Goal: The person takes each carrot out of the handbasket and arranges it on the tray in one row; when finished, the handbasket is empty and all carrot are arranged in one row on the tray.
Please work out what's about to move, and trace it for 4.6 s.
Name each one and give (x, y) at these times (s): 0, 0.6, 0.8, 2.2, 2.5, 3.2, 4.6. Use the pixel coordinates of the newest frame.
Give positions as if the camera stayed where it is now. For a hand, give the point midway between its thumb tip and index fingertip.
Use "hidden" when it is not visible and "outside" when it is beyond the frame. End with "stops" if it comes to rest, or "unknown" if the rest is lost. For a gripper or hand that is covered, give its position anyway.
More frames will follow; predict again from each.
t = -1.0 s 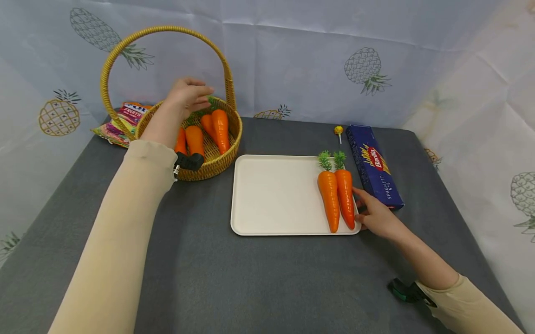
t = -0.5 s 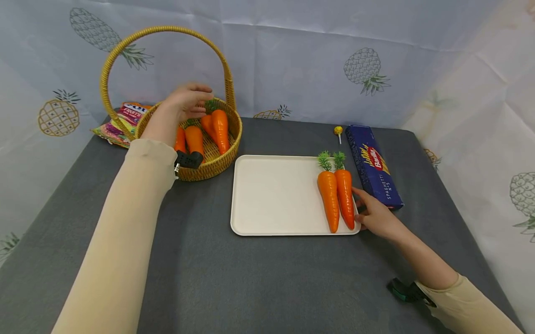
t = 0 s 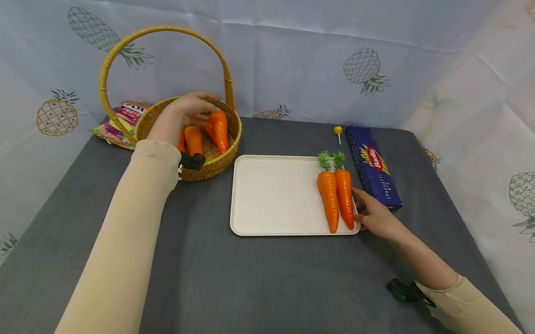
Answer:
orange toy carrot with green top: (221, 130) (221, 129) (221, 130) (221, 134) (222, 135) (222, 125) (229, 119)
left hand: (218, 100) (220, 107) (220, 108) (227, 116) (228, 116) (226, 103) (226, 90)

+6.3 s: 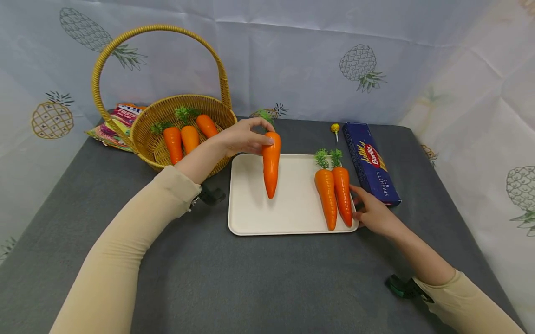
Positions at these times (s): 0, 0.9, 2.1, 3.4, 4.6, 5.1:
orange toy carrot with green top: (271, 162) (298, 187) (309, 196) stops
left hand: (273, 136) (300, 162) (310, 177) (309, 177) (302, 147) (289, 122)

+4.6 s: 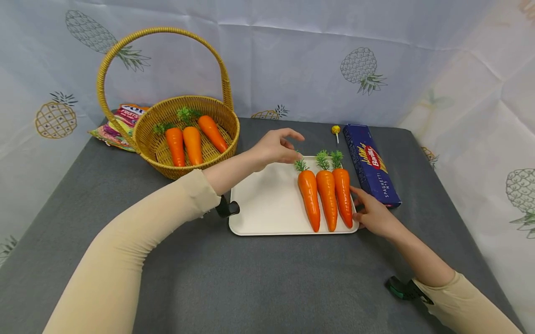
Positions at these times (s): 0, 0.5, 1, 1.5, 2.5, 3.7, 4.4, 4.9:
left hand: (303, 148) (291, 124) (263, 101) (234, 88) (201, 77) (207, 103) (212, 114) (212, 124)

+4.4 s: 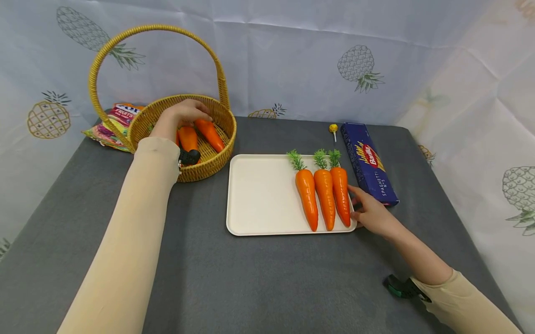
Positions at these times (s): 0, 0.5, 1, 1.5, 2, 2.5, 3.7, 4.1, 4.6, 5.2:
orange toy carrot with green top: (209, 134) (212, 133) (211, 134) (210, 132) (210, 131) (210, 123) (212, 111) (217, 116) (232, 125) (250, 143)
left hand: (208, 112) (208, 123) (205, 127) (202, 124) (211, 115) (209, 107) (208, 92) (214, 96) (231, 103) (252, 122)

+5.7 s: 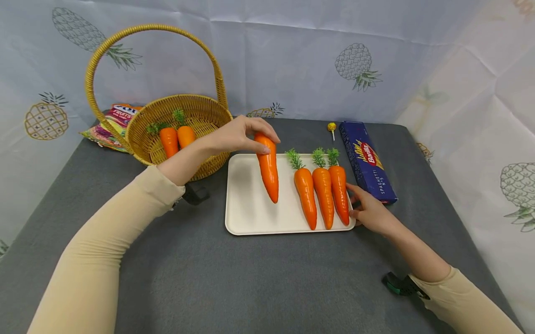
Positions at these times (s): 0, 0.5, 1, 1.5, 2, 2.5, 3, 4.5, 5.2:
orange toy carrot with green top: (268, 166) (283, 186) (289, 194) stops
left hand: (273, 147) (288, 169) (294, 177) (295, 179) (295, 181) (292, 176) (284, 157) (188, 85) (183, 104)

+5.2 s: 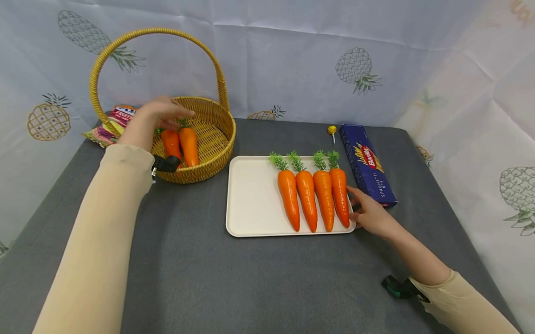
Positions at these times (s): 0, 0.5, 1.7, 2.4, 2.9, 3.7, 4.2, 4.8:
lighter orange toy carrot with green top: (189, 146) (189, 146) (197, 146) (195, 145) (208, 145) (207, 146) stops
left hand: (185, 106) (192, 112) (200, 130) (199, 131) (199, 124) (212, 135) (209, 131) (210, 129)

